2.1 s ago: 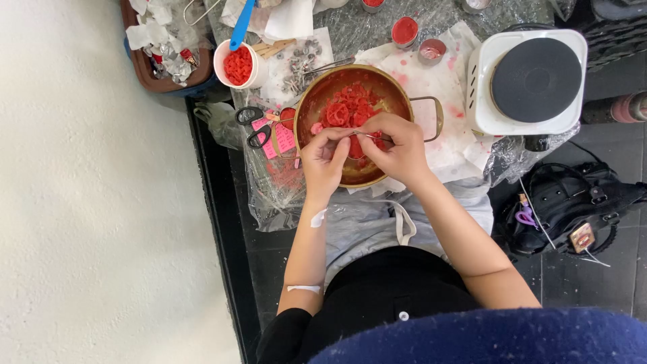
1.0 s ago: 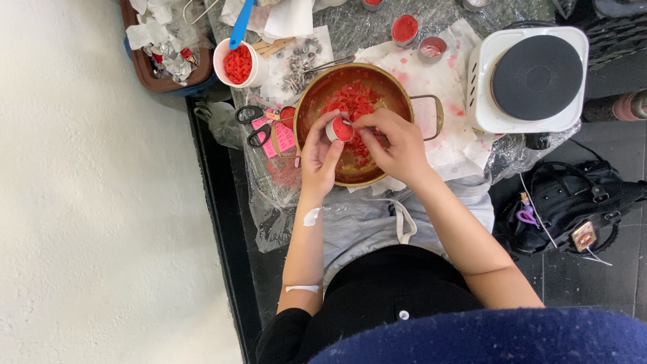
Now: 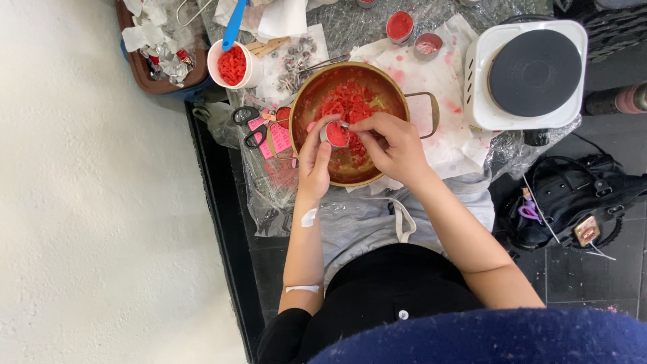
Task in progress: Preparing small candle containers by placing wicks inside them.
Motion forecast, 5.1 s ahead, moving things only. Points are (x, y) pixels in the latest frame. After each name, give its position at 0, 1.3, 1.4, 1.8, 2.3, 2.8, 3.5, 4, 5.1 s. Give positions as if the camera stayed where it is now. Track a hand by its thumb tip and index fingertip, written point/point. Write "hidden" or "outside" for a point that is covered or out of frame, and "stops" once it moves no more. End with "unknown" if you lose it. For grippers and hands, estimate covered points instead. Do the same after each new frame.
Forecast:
metal tealight cup with red wax: (336, 134) (331, 147) (336, 147) (332, 149) (335, 147) (331, 134) (336, 135) (334, 129) (329, 138)
left hand: (327, 141)/(335, 117) (312, 135)/(329, 133) (320, 134)/(335, 135) (313, 129)/(335, 138) (316, 133)/(336, 135) (315, 130)/(326, 120) (335, 141)/(333, 123) (341, 141)/(328, 115) (343, 149)/(325, 125)

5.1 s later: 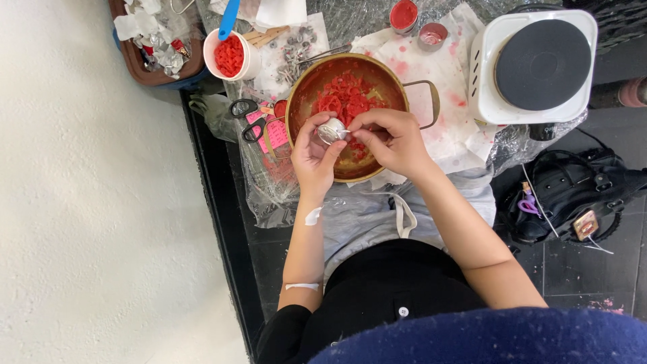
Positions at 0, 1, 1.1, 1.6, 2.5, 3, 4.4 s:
thin metal scraping tool: (349, 131) hidden hidden hidden (341, 120) (345, 118) (344, 126)
left hand: (344, 143)/(326, 117) (345, 134)/(326, 108) (348, 135)/(329, 108) (328, 131)/(324, 104) (329, 136)/(317, 112) (344, 143)/(327, 122) (341, 148)/(315, 123)
right hand: (359, 133)/(356, 126) (372, 121)/(356, 113) (372, 125)/(355, 116) (370, 125)/(356, 116) (356, 128)/(354, 120) (362, 125)/(358, 120) (358, 129)/(358, 124)

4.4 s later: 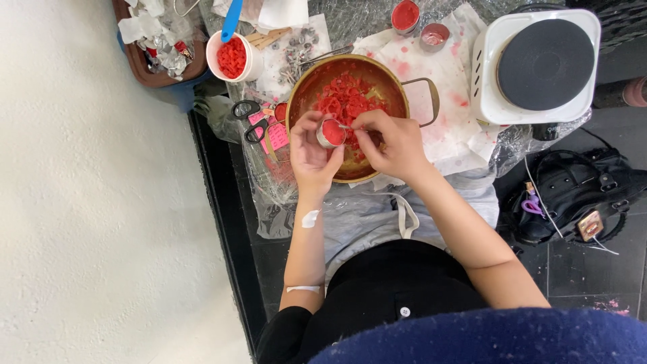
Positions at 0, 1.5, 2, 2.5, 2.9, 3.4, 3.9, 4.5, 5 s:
metal tealight cup with red wax: (332, 132) (335, 131) (329, 129) (338, 132) (337, 134) (340, 138) (329, 139) (375, 124) outside
left hand: (342, 149)/(317, 124) (348, 146)/(323, 121) (343, 137)/(322, 121) (352, 141)/(327, 128) (350, 150)/(331, 118) (350, 153)/(335, 120) (327, 148)/(331, 123) (379, 143)/(372, 116) (391, 41)/(390, 13)
right hand: (359, 130)/(359, 124) (368, 127)/(355, 117) (360, 133)/(359, 127) (360, 129)/(359, 124) (359, 132)/(357, 127) (360, 131)/(358, 129) (369, 135)/(344, 114) (375, 141)/(377, 107) (462, 6)/outside

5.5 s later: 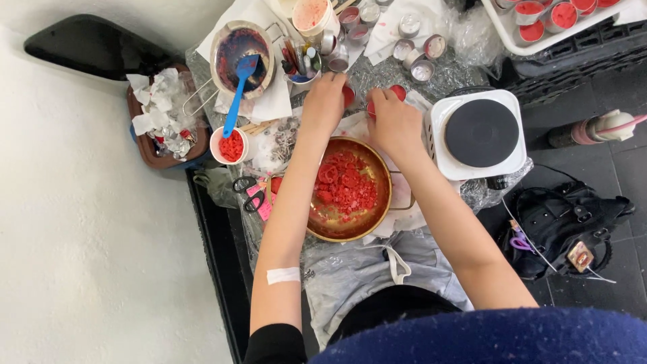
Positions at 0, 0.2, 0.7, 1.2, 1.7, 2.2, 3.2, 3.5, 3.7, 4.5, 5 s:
metal tealight cup with red wax: (372, 106) (369, 106) (362, 112) (353, 121) stops
metal tealight cup with red wax: (347, 95) (348, 95) (328, 127) (289, 131) (308, 128) (296, 144) stops
metal tealight cup with red wax: hidden hidden (344, 114) (336, 162) (346, 162) (323, 179) (283, 198) (282, 201) (295, 193) (322, 195) (307, 191)
thin metal scraping tool: hidden hidden hidden hidden hidden hidden (336, 157) (302, 149) (308, 158) (331, 193) (332, 190)
left hand: (337, 91)/(343, 79) (340, 96)/(345, 81) (343, 128)/(329, 112) (296, 126)/(287, 118) (310, 138)/(295, 118) (326, 184)/(324, 164) (290, 202)/(279, 186) (279, 204)/(274, 185) (273, 193)/(302, 178) (317, 196)/(329, 183) (296, 194)/(302, 180)
right hand: (374, 118)/(373, 98) (369, 119)/(369, 99) (348, 126)/(349, 93) (339, 170)/(338, 151) (360, 152)/(345, 160) (351, 172)/(344, 169) (325, 165)/(328, 155) (293, 152)/(290, 138) (334, 167)/(330, 164) (337, 195)/(334, 189) (340, 192)/(338, 188)

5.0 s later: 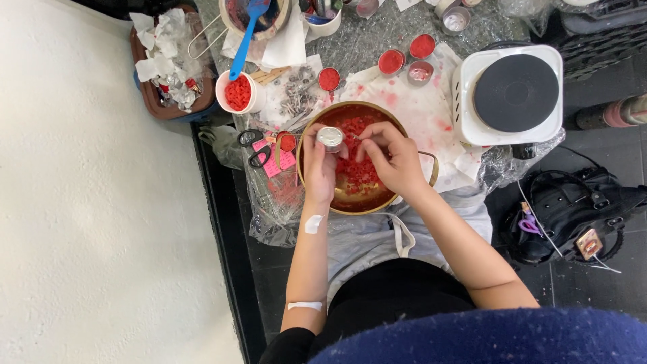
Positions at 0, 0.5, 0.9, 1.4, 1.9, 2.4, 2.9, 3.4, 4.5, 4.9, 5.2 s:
metal tealight cup with red wax: (330, 139) (337, 149) (342, 154) (342, 158) (343, 161) (341, 163) (340, 165) stops
thin metal scraping tool: (358, 140) (351, 150) (360, 147) (361, 149) (362, 151) (357, 156) (356, 157) (351, 159) stops
left hand: (318, 141)/(324, 126) (320, 146)/(341, 143) (349, 154)/(349, 147) (348, 157)/(349, 150) (347, 160)/(350, 153) (344, 160)/(349, 155) (344, 162)/(350, 156) (340, 158)/(347, 155) (343, 160)/(346, 155) (345, 162)/(346, 157) (347, 163)/(343, 161)
right hand: (366, 142)/(365, 138) (358, 152)/(357, 145) (361, 149)/(360, 144) (362, 154)/(360, 148) (364, 154)/(361, 150) (363, 158)/(360, 152) (363, 158)/(359, 153) (359, 161)/(357, 157) stops

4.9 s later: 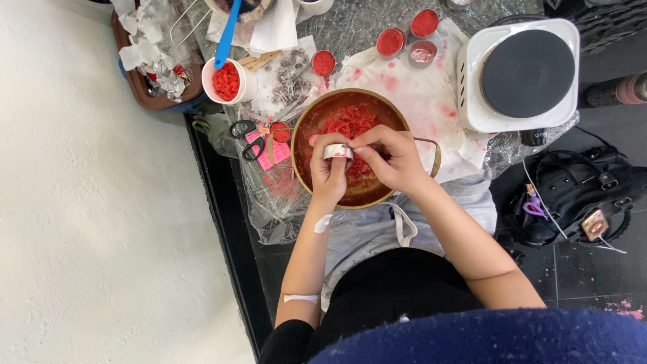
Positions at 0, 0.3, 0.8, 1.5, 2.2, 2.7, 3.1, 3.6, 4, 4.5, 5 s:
thin metal scraping tool: (351, 147) (349, 150) (346, 151) (342, 155) (341, 155) (372, 147) (360, 136) (347, 149) (339, 152) (337, 155) (342, 145)
left hand: (343, 149)/(344, 143) (345, 149)/(342, 147) (342, 150)/(338, 150) (339, 153)/(337, 151) (332, 145)/(335, 149) (326, 145)/(331, 131) (322, 147)/(329, 134) (331, 151)/(337, 143) (326, 149)/(336, 146) (324, 144)/(334, 147) (327, 142)/(331, 132)
right hand: (359, 149)/(359, 144) (358, 152)/(357, 148) (356, 152)/(353, 148) (355, 155)/(350, 153) (352, 155)/(348, 152) (356, 149)/(362, 153) (359, 138)/(352, 134) (353, 150)/(351, 144) (348, 151)/(343, 147) (347, 155)/(341, 152) (346, 145)/(341, 130)

